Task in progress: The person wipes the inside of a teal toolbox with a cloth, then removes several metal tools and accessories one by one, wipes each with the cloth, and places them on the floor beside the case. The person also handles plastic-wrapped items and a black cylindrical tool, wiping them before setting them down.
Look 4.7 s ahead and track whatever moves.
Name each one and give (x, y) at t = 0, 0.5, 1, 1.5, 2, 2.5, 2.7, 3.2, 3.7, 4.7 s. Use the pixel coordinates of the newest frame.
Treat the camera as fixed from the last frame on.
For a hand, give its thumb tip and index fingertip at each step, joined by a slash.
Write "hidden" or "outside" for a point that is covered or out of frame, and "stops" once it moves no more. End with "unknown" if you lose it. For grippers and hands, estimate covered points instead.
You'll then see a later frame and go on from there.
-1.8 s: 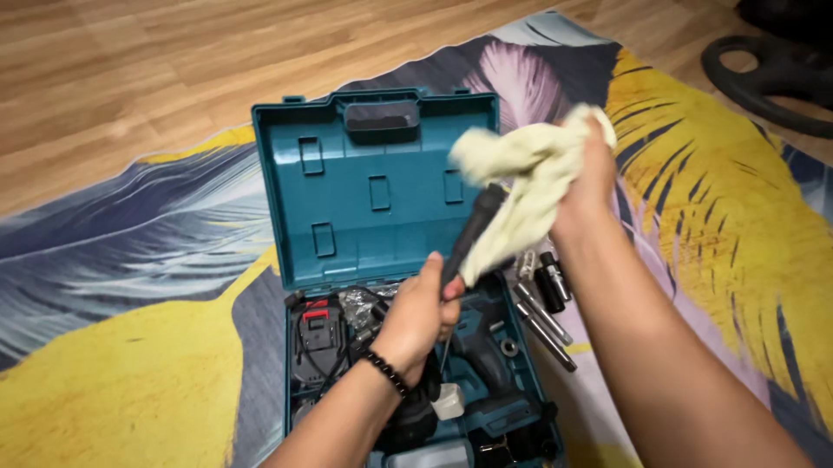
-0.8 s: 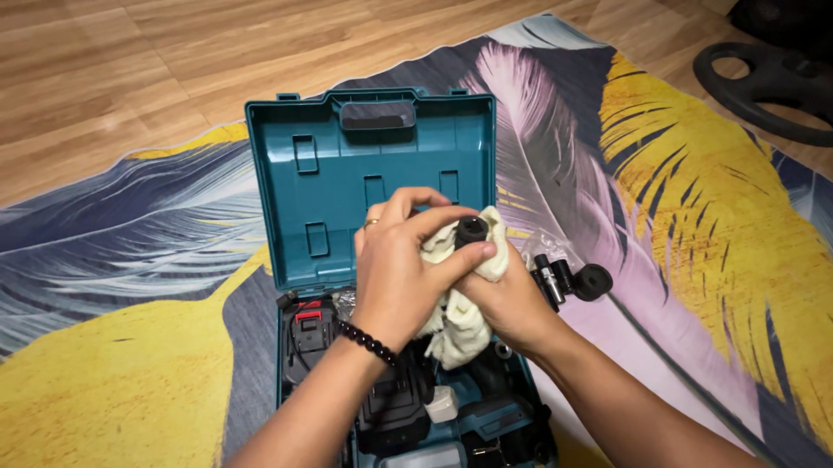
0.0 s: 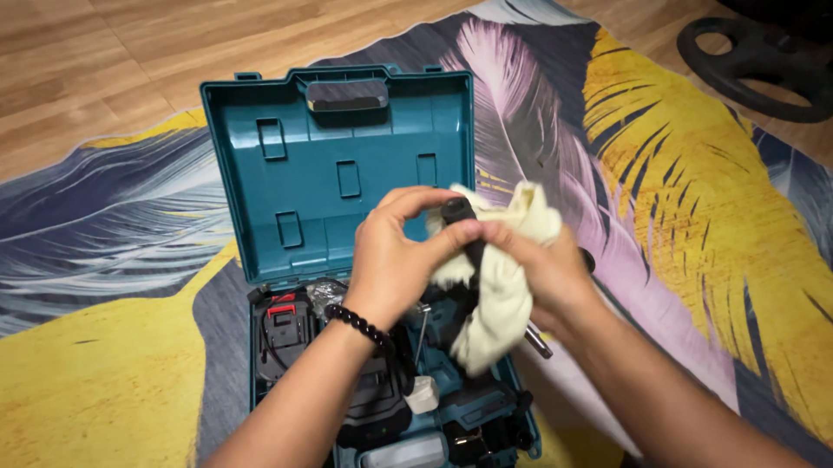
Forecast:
pale yellow cloth: (501, 273) (641, 364) (614, 344) (614, 344) (614, 344) (614, 344) (614, 344) (614, 344) (636, 378) (471, 322)
black socket extension bar: (465, 231) (423, 242) (522, 248) (530, 291) (516, 289) (521, 301) (521, 301) (521, 301) (521, 301) hidden
black deep socket: (363, 314) (363, 314) (363, 314) (363, 314) (363, 314) (363, 314) (356, 312) (394, 262) (381, 243) (437, 239)
left hand: (471, 231)/(452, 204) (373, 224)/(376, 222) (505, 297)/(501, 289) (343, 252)/(345, 245) (325, 256)/(330, 250) (302, 253)/(303, 245) (317, 257)/(316, 248) (391, 243)/(395, 262) (370, 238)/(368, 243) (470, 234)/(446, 231)
right hand: (488, 231)/(485, 214) (594, 340)/(617, 302) (527, 238)/(508, 245) (545, 325)/(544, 305) (527, 311)/(533, 293) (401, 307)/(405, 291) (359, 335)/(369, 302) (429, 272)/(421, 257) (629, 334)/(632, 325) (443, 219)/(429, 225)

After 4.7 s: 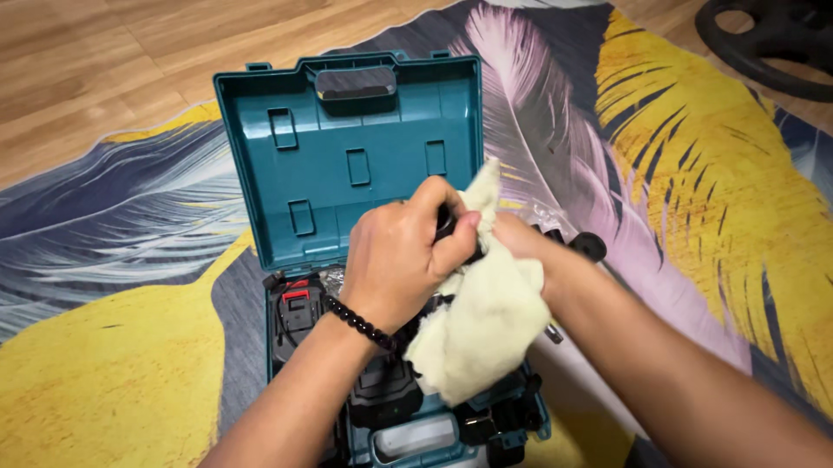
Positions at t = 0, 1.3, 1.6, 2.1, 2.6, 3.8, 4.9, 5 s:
pale yellow cloth: (479, 306) (452, 259) (447, 221) (593, 283) (598, 330) stops
black deep socket: (444, 221) hidden hidden (408, 244) (459, 252) hidden (525, 267) (525, 267)
left hand: (477, 217)/(454, 214) (415, 190)/(411, 226) (422, 205)/(433, 191) (394, 188)/(425, 261) (446, 222)/(461, 234) (400, 269)/(400, 258) (325, 280)/(324, 263) (325, 279)/(322, 261)
right hand: (451, 205)/(437, 212) (428, 212)/(422, 198) (433, 217)/(416, 194) (587, 238)/(600, 221) (489, 276)/(467, 254) (508, 297)/(508, 275) (393, 275)/(400, 256) (396, 282)/(403, 255)

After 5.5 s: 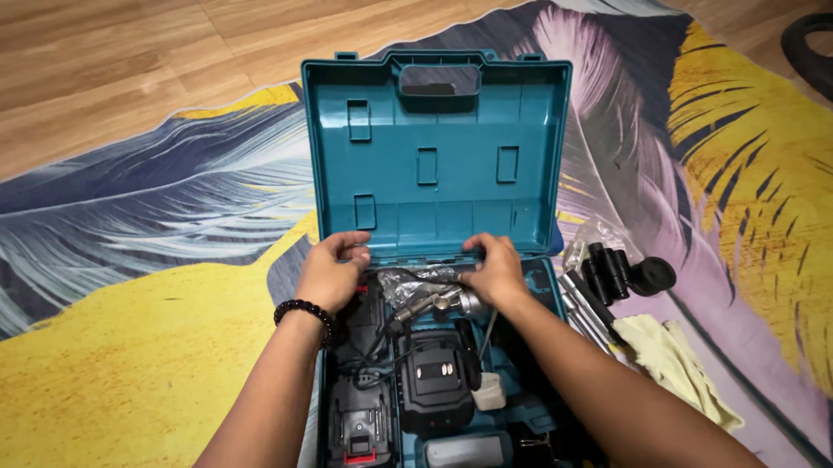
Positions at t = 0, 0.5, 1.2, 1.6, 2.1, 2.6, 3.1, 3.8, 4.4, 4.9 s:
long black socket bar: hidden hidden (422, 250) (430, 250) (419, 233) (390, 225) (391, 232) (466, 230) (457, 241) (489, 240)
clear plastic sleeve: (410, 294) (410, 294) (425, 252) (436, 254) (416, 252) (405, 249) (408, 257) (462, 269) (458, 275) (483, 269)
extra-long black socket bar: (432, 276) (441, 271) (446, 235) (455, 227) (460, 258) (467, 265) (519, 247) (559, 249) (616, 287) (599, 357)
long clear plastic sleeve: (427, 277) (434, 274) (449, 242) (459, 235) (460, 261) (465, 268) (517, 249) (561, 250) (612, 288) (597, 356)
left hand: (362, 257)/(364, 238) (371, 253)/(372, 233) (430, 262)/(423, 229) (444, 261)/(438, 231) (430, 254)/(423, 229) (407, 229)/(405, 212) (392, 201)/(406, 217) (490, 230)/(489, 230) (457, 219)/(475, 230) (482, 212)/(508, 212)
right hand: (461, 278)/(469, 248) (457, 281)/(456, 262) (450, 234)/(447, 218) (452, 230)/(458, 212) (471, 246)/(464, 210) (478, 264)/(481, 238) (539, 240)/(539, 228) (560, 243)/(577, 222) (617, 294)/(632, 283) (606, 391)/(618, 389)

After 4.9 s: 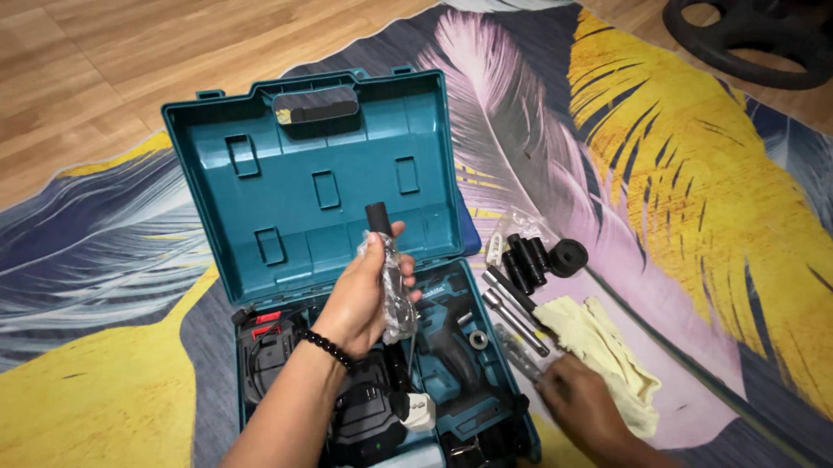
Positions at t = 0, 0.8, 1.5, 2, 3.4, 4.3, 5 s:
pale yellow cloth: (601, 354) (601, 354) (601, 354) (597, 361) (496, 289) (725, 380) (725, 380)
long black socket bar: (388, 260) (463, 236) (478, 250) (422, 228) (431, 288) (508, 247) (511, 230)
clear plastic sleeve: (393, 289) (430, 279) (419, 275) hidden hidden (409, 310) (417, 293)
extra-long black socket bar: (521, 355) (536, 371) stops
long clear plastic sleeve: (519, 354) (553, 385) stops
left hand: (373, 234)/(405, 228) (428, 302)/(428, 308) (430, 272)/(447, 273) (401, 242)/(428, 277) (415, 268)/(433, 315) (414, 264)/(442, 269) (402, 287)/(404, 257)
right hand: (536, 385)/(547, 381) (499, 189)/(493, 214) (506, 195)/(502, 221) (567, 337)/(575, 307) (465, 191)/(447, 175) (540, 190)/(523, 202) (566, 181)/(542, 192)

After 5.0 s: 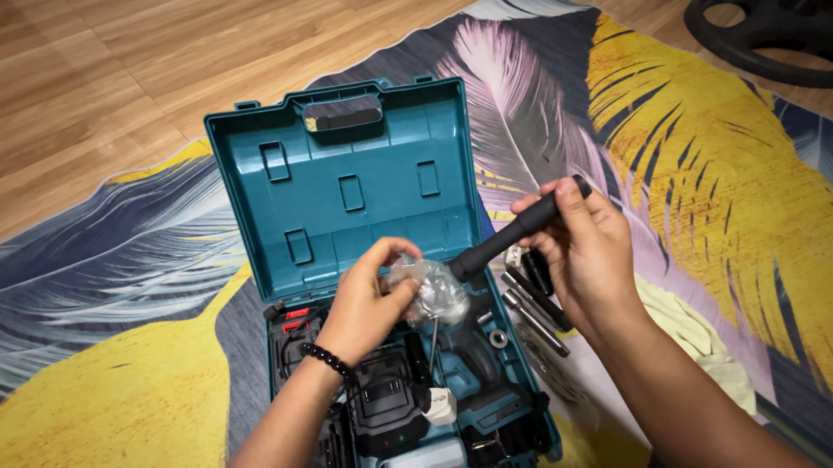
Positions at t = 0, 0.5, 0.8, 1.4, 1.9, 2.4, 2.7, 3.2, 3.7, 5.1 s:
long black socket bar: (518, 229) (520, 222) (499, 229) (490, 240) (474, 238) (479, 275) (449, 298) (442, 251) (433, 253) (582, 269)
clear plastic sleeve: (429, 290) (419, 264) (421, 251) (384, 217) (425, 233) (393, 202) (421, 224) (439, 212) (438, 235) (574, 280)
left hand: (416, 284)/(418, 256) (411, 258)/(410, 245) (416, 258)/(418, 243) (431, 258)/(441, 236) (424, 243)/(405, 232) (443, 238)/(427, 227) (390, 219)/(431, 237) (448, 247)/(472, 256) (447, 255)/(449, 296) (380, 204)/(414, 246)
right hand: (570, 182)/(548, 193) (576, 179)/(552, 189) (554, 192)/(531, 200) (499, 246)/(507, 220) (483, 248)/(494, 220) (459, 293)/(474, 258) (465, 326)/(451, 312) (465, 309)/(450, 297) (481, 308)/(467, 285) (608, 260)/(608, 275)

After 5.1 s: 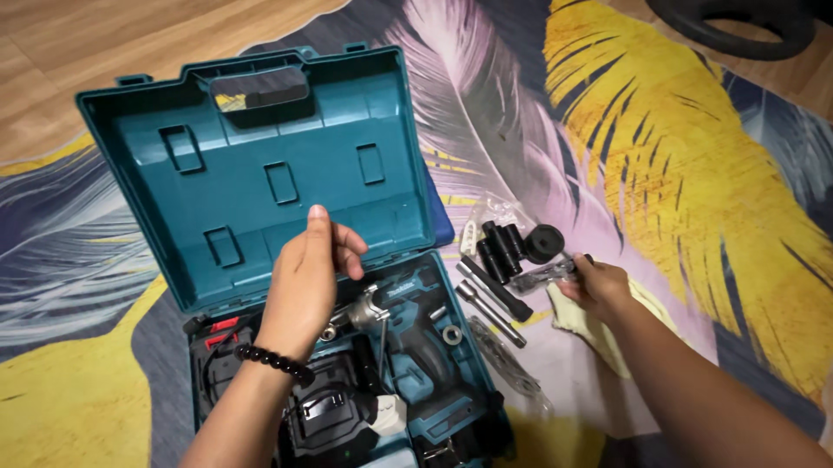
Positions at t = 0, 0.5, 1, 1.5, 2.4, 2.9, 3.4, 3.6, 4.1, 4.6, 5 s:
pale yellow cloth: (601, 325) (601, 325) (601, 325) (601, 325) (601, 325) (601, 325) (601, 325) (601, 325) (620, 334) (679, 176) (223, 240)
long black socket bar: (549, 273) (550, 337) stops
clear plastic sleeve: (539, 277) (539, 308) stops
extra-long black socket bar: (505, 361) (482, 355) (464, 341) (379, 338) (297, 339) (304, 331) (334, 367) (359, 361) (268, 252) (245, 239) (214, 223)
long clear plastic sleeve: (508, 364) (481, 354) (461, 338) (379, 335) (301, 332) (303, 323) (243, 346) (234, 383) outside outside outside
left hand: (313, 207)/(360, 254) (308, 213)/(356, 258) (437, 301)/(449, 312) (332, 271)/(370, 276) (249, 272)/(307, 255) (258, 271)/(267, 262) (272, 294)/(289, 288) (388, 337)/(375, 316) (337, 252)/(360, 281) (304, 239)/(352, 269) (319, 287)/(351, 281)
right hand: (572, 251)/(571, 267) (496, 370)/(491, 352) (492, 330)/(475, 340) (596, 357)/(597, 344) (404, 337)/(405, 297) (404, 321)/(399, 310) (463, 272)/(449, 293) (466, 246)/(450, 266) (623, 353)/(656, 339) (761, 191)/(740, 173) (307, 281)/(342, 186)

